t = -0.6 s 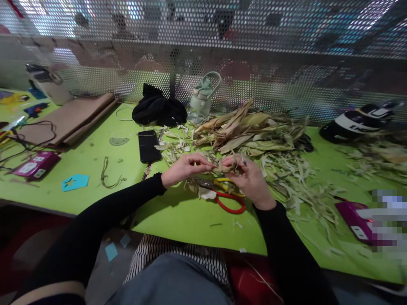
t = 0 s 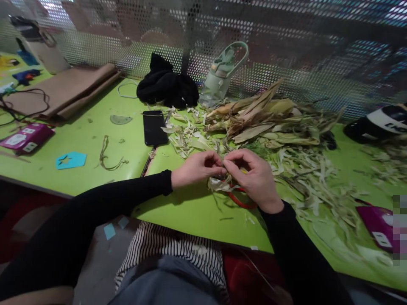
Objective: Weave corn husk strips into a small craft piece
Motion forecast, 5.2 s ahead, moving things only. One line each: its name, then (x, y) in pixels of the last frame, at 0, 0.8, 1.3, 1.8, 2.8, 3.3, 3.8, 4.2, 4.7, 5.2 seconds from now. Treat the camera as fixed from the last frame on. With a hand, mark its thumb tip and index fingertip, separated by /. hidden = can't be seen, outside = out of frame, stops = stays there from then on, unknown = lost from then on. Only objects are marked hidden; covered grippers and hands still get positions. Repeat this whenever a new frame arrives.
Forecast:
corn husk craft piece: (223, 172) (221, 164) (220, 163) (220, 170) (220, 167) (219, 165) (221, 157) (221, 159) (221, 164) (222, 163)
left hand: (229, 171)/(220, 166) (229, 160)/(219, 159) (216, 161)/(219, 159) (212, 167)/(231, 162) (219, 165)/(219, 164) (218, 157)/(217, 159) (217, 150)/(214, 148) (222, 159)/(216, 151) (226, 174)/(220, 170) (230, 166)/(219, 165)
right hand: (224, 160)/(226, 163) (225, 159)/(226, 162) (222, 158)/(225, 162) (221, 165)/(221, 164) (223, 160)/(224, 168) (224, 160)/(222, 164) (236, 160)/(238, 171) (232, 159)/(241, 173) (226, 163)/(226, 173) (226, 161)/(227, 162)

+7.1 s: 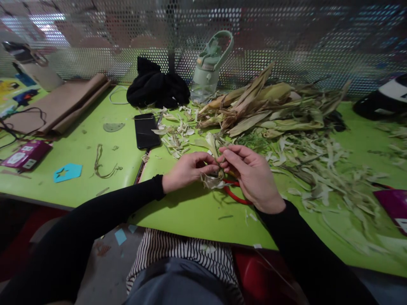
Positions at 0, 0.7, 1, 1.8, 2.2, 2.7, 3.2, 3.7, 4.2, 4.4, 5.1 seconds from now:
corn husk craft piece: (216, 158) (211, 159) (211, 162) (214, 166) (210, 166) (211, 162) (210, 161) (210, 163) (208, 162) (211, 160) (219, 154)
left hand: (220, 169)/(216, 168) (212, 159)/(208, 158) (213, 166)/(210, 164) (219, 166)/(212, 163) (223, 167)/(208, 163) (217, 164)/(206, 162) (217, 165)/(206, 162) (215, 163)/(210, 155) (206, 163)/(218, 150) (210, 157)/(215, 146) (206, 158)/(220, 142)
right hand: (222, 151)/(220, 151) (227, 147)/(228, 150) (255, 134)/(258, 145) (216, 163)/(218, 168) (213, 165)/(215, 166) (216, 160)/(214, 154) (217, 161)/(216, 166) (215, 160)/(212, 162) (211, 164)/(212, 165) (216, 164)/(220, 167) (228, 158)/(223, 152)

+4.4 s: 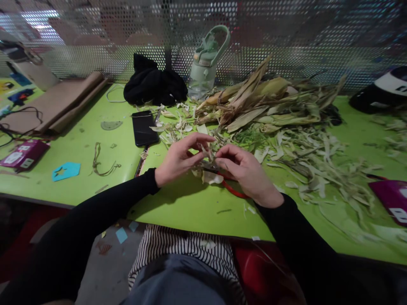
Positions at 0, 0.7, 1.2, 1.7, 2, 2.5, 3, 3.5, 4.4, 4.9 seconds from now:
corn husk craft piece: (209, 155) (217, 149) (220, 128) (236, 110) (227, 105) (223, 105) (225, 108) (228, 112) (222, 81) (236, 130)
scissors with red and yellow handles: (226, 182) (226, 182) (222, 170) (222, 170) (229, 166) (283, 147) (286, 144) (292, 141) (266, 145) (261, 132)
left hand: (208, 152)/(213, 141) (204, 154)/(218, 137) (215, 119)/(218, 116) (241, 97)/(237, 100) (232, 90)/(221, 98) (220, 90)/(211, 99) (224, 95)/(218, 102) (229, 102)/(222, 109) (209, 109)/(220, 105) (227, 151)/(222, 142)
right hand: (215, 159)/(218, 162) (226, 153)/(221, 147) (229, 184)/(230, 178) (238, 177)/(234, 173) (250, 171)/(243, 166) (274, 149)/(262, 166) (295, 124)/(254, 167) (308, 117)/(252, 165) (259, 147)/(244, 157) (233, 142)/(239, 137)

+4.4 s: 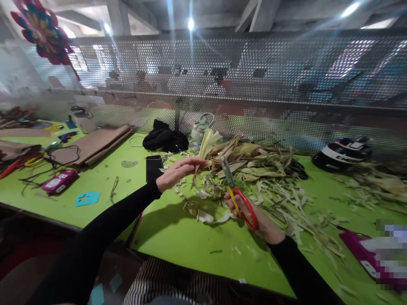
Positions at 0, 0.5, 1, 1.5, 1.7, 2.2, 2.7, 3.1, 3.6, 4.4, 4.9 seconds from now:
corn husk craft piece: (205, 151) (219, 178) (224, 189) (218, 185) (196, 162) (203, 179) (205, 182) (205, 181) (204, 178) (199, 186) (217, 195)
scissors with red and yellow handles: (233, 191) (233, 183) (248, 184) (237, 185) (230, 194) (225, 196) (224, 197) (223, 197) (227, 190) (220, 192) (218, 195)
left hand: (198, 165)/(205, 162) (212, 193)/(210, 185) (220, 208)/(218, 205) (214, 185)/(208, 195) (193, 165)/(195, 172) (202, 176)/(196, 184) (204, 179)/(206, 184) (205, 179)/(206, 185) (205, 178)/(199, 185) (201, 177)/(202, 181) (216, 204)/(216, 206)
right hand: (232, 192)/(226, 199) (216, 187)/(222, 183) (227, 188)/(231, 189) (224, 188)/(231, 190) (218, 199)/(229, 195) (216, 202)/(226, 202) (217, 204)/(224, 204) (216, 203)/(226, 207) (220, 193)/(230, 203) (223, 190)/(225, 189) (221, 189)/(227, 198)

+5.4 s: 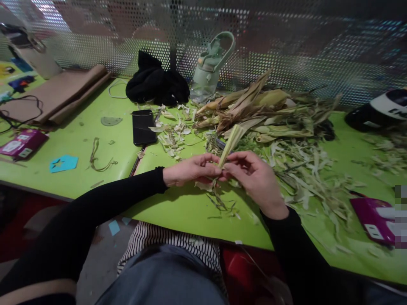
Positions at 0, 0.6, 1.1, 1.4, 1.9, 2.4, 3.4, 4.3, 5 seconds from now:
corn husk craft piece: (226, 154) (216, 143) (208, 136) (230, 152) (234, 156) (219, 169) (222, 160) (219, 162) (216, 160)
left hand: (223, 171)/(221, 166) (220, 161)/(218, 156) (211, 149)/(212, 145) (223, 170)/(224, 172) (229, 170)/(228, 177) (213, 150)/(222, 161) (226, 168)/(223, 170) (225, 172)/(219, 166) (223, 171)/(219, 160)
right hand: (224, 163)/(227, 160) (226, 160)/(226, 166) (296, 203)/(273, 212) (234, 155)/(233, 158) (235, 159)/(236, 161) (277, 185)/(246, 191) (233, 158)/(233, 164) (237, 155)/(249, 147) (228, 173)/(229, 175)

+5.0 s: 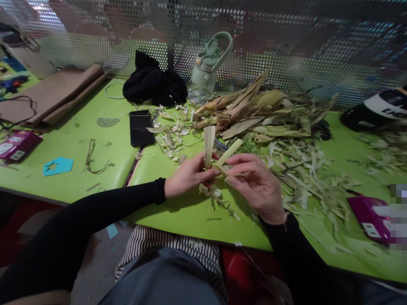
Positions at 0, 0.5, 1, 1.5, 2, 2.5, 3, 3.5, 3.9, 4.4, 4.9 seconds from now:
corn husk craft piece: (215, 161) (226, 167) (214, 157) (221, 159) (227, 169) (218, 158) (214, 154) (220, 165) (222, 165) (216, 157) (207, 154)
left hand: (222, 171)/(218, 161) (220, 181)/(219, 176) (220, 167)/(220, 164) (224, 177)/(222, 166) (228, 187)/(229, 184) (220, 169)/(223, 157) (218, 162)/(221, 154) (219, 174)/(220, 173) (219, 167)/(224, 160) (217, 160)/(222, 160) (211, 156)/(218, 154)
right hand: (227, 174)/(228, 176) (244, 162)/(241, 165) (222, 166)/(223, 168) (224, 159)/(225, 165) (231, 156)/(239, 172) (224, 160)/(226, 161) (232, 160)/(229, 163) (214, 171)/(215, 157) (224, 176)/(215, 174) (220, 166)/(221, 166) (209, 179)/(212, 177)

